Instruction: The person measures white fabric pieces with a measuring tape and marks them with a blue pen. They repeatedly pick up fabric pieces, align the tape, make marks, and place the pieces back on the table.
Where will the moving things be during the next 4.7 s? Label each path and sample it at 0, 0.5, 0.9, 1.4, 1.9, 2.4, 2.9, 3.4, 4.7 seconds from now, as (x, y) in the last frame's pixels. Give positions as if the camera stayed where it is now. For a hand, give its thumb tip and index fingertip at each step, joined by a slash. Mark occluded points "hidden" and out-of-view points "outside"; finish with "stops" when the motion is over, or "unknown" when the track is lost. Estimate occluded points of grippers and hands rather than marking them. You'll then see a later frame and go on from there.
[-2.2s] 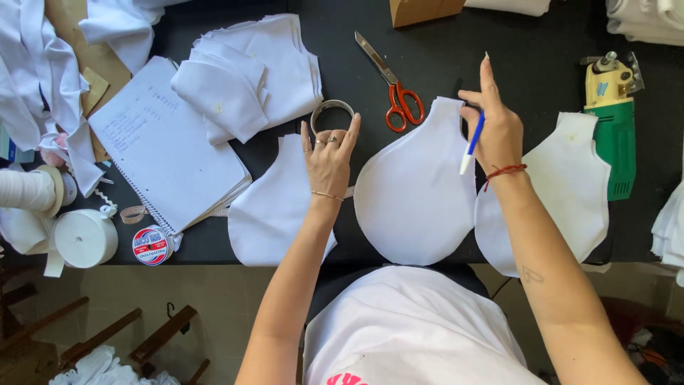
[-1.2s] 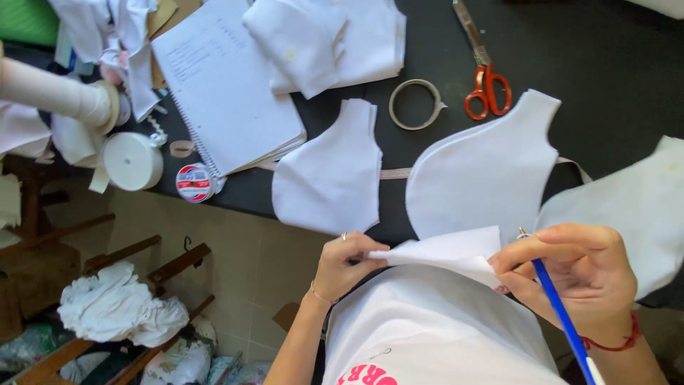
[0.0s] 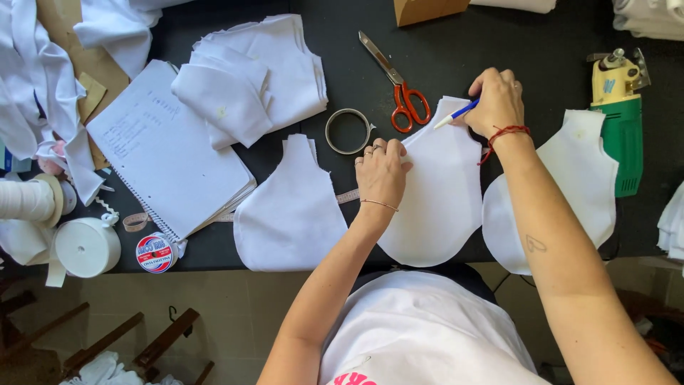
blue pen with white cap: (457, 112) (458, 116) (532, 141) (671, 215) outside (668, 139) (569, 182) (563, 179) (484, 230)
thin roll of masking tape: (347, 132) (347, 132) (347, 132) (347, 132) (347, 132) (347, 132) (417, 180) (445, 213) (414, 186)
white cut fabric piece: (433, 195) (436, 195) (451, 190) (577, 228) (644, 255) (579, 199) stops
left hand: (405, 166)/(398, 153) (404, 163)/(398, 157) (425, 164)/(431, 155) (535, 232)/(570, 220) (574, 255)/(564, 242) (456, 187)/(460, 177) (425, 187)/(418, 188) (447, 220)/(438, 230) (434, 187)/(434, 186)
right hand: (463, 120)/(475, 97) (464, 109)/(467, 98) (510, 115)/(493, 122) (604, 218)/(570, 182) outside (661, 127)/(668, 101) (463, 172)/(484, 180) (468, 176)/(480, 207) (450, 188)/(453, 190)

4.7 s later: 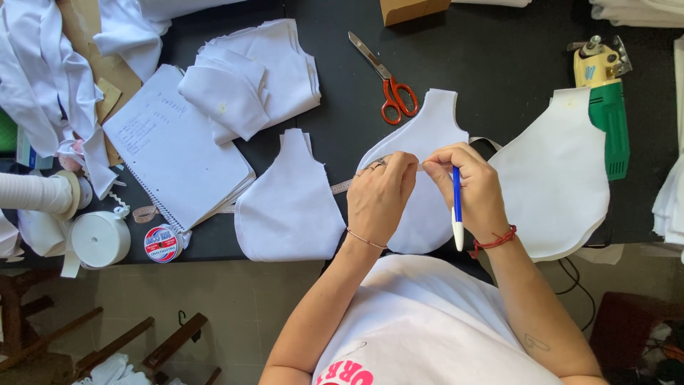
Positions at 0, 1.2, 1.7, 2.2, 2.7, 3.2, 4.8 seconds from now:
blue pen with white cap: (456, 201) (449, 109) (440, 115) (631, 263) (619, 177) (610, 114) (666, 169)
thin roll of masking tape: (398, 169) (323, 128) stops
white cut fabric piece: (422, 160) (419, 180) (418, 181) (490, 210) (632, 245) (550, 178) (548, 194)
left hand: (410, 164)/(411, 162) (371, 153)/(368, 154) (373, 157)/(369, 149) (430, 210)/(421, 199) (550, 246)/(542, 247) (484, 194)/(487, 185) (478, 209)/(501, 198)
right hand: (424, 163)/(428, 165) (449, 101)/(454, 99) (452, 94)/(450, 97) (580, 200)/(590, 206) outside (606, 84)/(607, 73) (627, 137)/(625, 140)

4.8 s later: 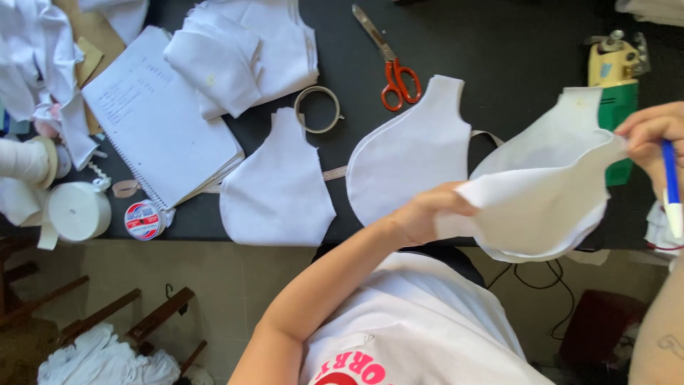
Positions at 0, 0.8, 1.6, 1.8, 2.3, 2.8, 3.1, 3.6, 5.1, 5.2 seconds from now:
blue pen with white cap: (671, 182) (449, 96) (344, 205) (298, 191) (319, 149) (316, 135) (315, 175) (295, 143) (475, 103) (475, 113)
white cut fabric piece: (513, 192) (293, 249) (282, 261) (266, 217) (280, 191) (270, 153) (285, 194) (255, 185) (272, 191) (272, 191)
white cut fabric piece: (411, 160) (411, 160) (411, 160) (411, 160) (411, 160) (411, 160) (411, 160) (411, 160) (419, 173) (422, 174)
left hand: (470, 209)/(495, 200) (227, 318)/(235, 303) (207, 309)/(218, 271) (213, 220)/(211, 216) (239, 201)/(238, 198) (173, 168)/(179, 148) (225, 208)/(227, 205) (170, 213)/(176, 201) (399, 148)/(393, 115) (407, 146)/(404, 105)
right hand: (634, 144)/(632, 147) (437, 111)/(463, 84) (275, 220)/(273, 214) (256, 158)/(252, 170) (306, 147)/(301, 145) (278, 153)/(283, 157) (304, 191)/(316, 200) (282, 157)/(285, 169) (456, 94)/(469, 101) (459, 102)/(469, 108)

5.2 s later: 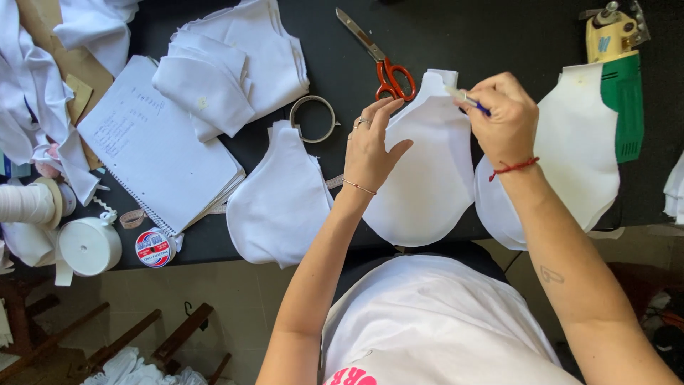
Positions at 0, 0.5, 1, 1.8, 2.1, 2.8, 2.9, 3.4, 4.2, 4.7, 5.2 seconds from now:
blue pen with white cap: (473, 103) (664, 188) (623, 157) (569, 115) (492, 55) (456, 57) (456, 57) (456, 57) (456, 57) (497, 39) (503, 124)
thin roll of masking tape: (312, 119) (312, 119) (312, 119) (317, 119) (312, 120) (312, 120) (312, 120) (312, 120) (314, 119) (385, 161) (412, 177)
white cut fabric piece: (425, 169) (499, 213) (634, 237) (558, 160) stops
white cut fabric piece: hidden (419, 163) (419, 163) (419, 163) (419, 163) (417, 166) (408, 158) (304, 242) (274, 204) stops
left hand: (407, 144)/(400, 104) (451, 194)/(465, 190) (581, 228)/(567, 231) (350, 144)/(328, 133) (369, 151)/(357, 146) (378, 172)/(374, 154) (376, 180)/(367, 176) (235, 275)/(230, 266) (329, 146)/(312, 136) (373, 165)/(373, 179) (403, 175)/(408, 186)
right hand: (456, 94)/(467, 99) (611, 188)/(618, 191) outside (584, 85)/(522, 101) (471, 65)/(484, 72) (441, 123)/(442, 118) (436, 135)/(440, 120) (301, 212)/(302, 205) (418, 86)/(415, 73) (458, 87)/(466, 86) (399, 142)/(428, 167)

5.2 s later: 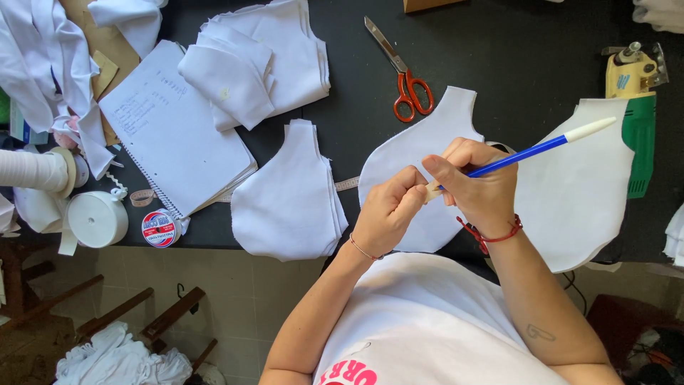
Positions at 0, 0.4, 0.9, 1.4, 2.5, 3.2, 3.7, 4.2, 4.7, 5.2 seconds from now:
blue pen with white cap: (526, 153) (525, 151) (446, 206) (452, 203) (505, 74) stops
thin roll of masking tape: (426, 191) (428, 193) (402, 160) (369, 129) (361, 98) stops
white cut fabric piece: (417, 160) (417, 160) (417, 160) (417, 160) (430, 182) (429, 182) (428, 187) (426, 191) (572, 307) (553, 199)
left hand: (420, 189)/(423, 200) (421, 188)/(424, 201) (411, 169)/(411, 171) (378, 130)/(380, 125) (404, 137)/(397, 129) (423, 137)/(421, 121) (435, 156)/(440, 126) (434, 160)/(445, 121) (484, 289)/(527, 295) (515, 211)/(509, 194)
right hand: (421, 157)/(446, 184) (421, 158)/(445, 185) (420, 161)/(420, 159) (436, 153)/(438, 155) (465, 92)/(468, 87) (464, 94)/(465, 97) (480, 135)/(482, 134) (465, 140)/(465, 140) outside (638, 108)/(632, 108)

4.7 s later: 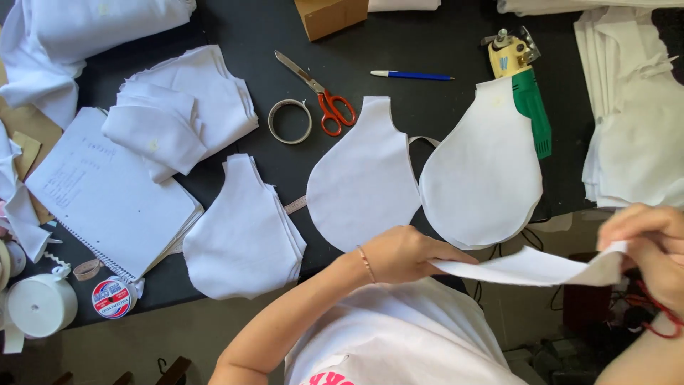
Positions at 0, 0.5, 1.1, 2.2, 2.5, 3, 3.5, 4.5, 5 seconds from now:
blue pen with white cap: (413, 75) (413, 75) (413, 75) (413, 75) (413, 75) (412, 64) (399, 124) (404, 181) (385, 186)
thin roll of masking tape: (290, 121) (290, 121) (290, 121) (290, 121) (290, 121) (289, 114) (342, 199) (333, 181) (314, 173)
white cut fabric piece: (529, 267) (492, 174) (498, 166) stops
white cut fabric piece: (363, 182) (363, 182) (372, 183) (249, 239) (247, 234) (241, 232) stops
left hand: (436, 267)/(472, 261) (453, 190)/(446, 177) (336, 163)/(327, 148) (183, 266)/(183, 263) (191, 258)/(187, 252) (315, 120)/(295, 120) (332, 194)/(329, 212) (331, 183)/(331, 199) (333, 167)/(335, 160)
right hand: (626, 233)/(617, 238) (521, 79)/(517, 81) (380, 112)/(383, 103) (225, 180)/(216, 178) (247, 170)/(222, 163) (424, 86)/(433, 82) (333, 150)/(356, 168) (349, 159)/(340, 157) (344, 162)/(349, 164)

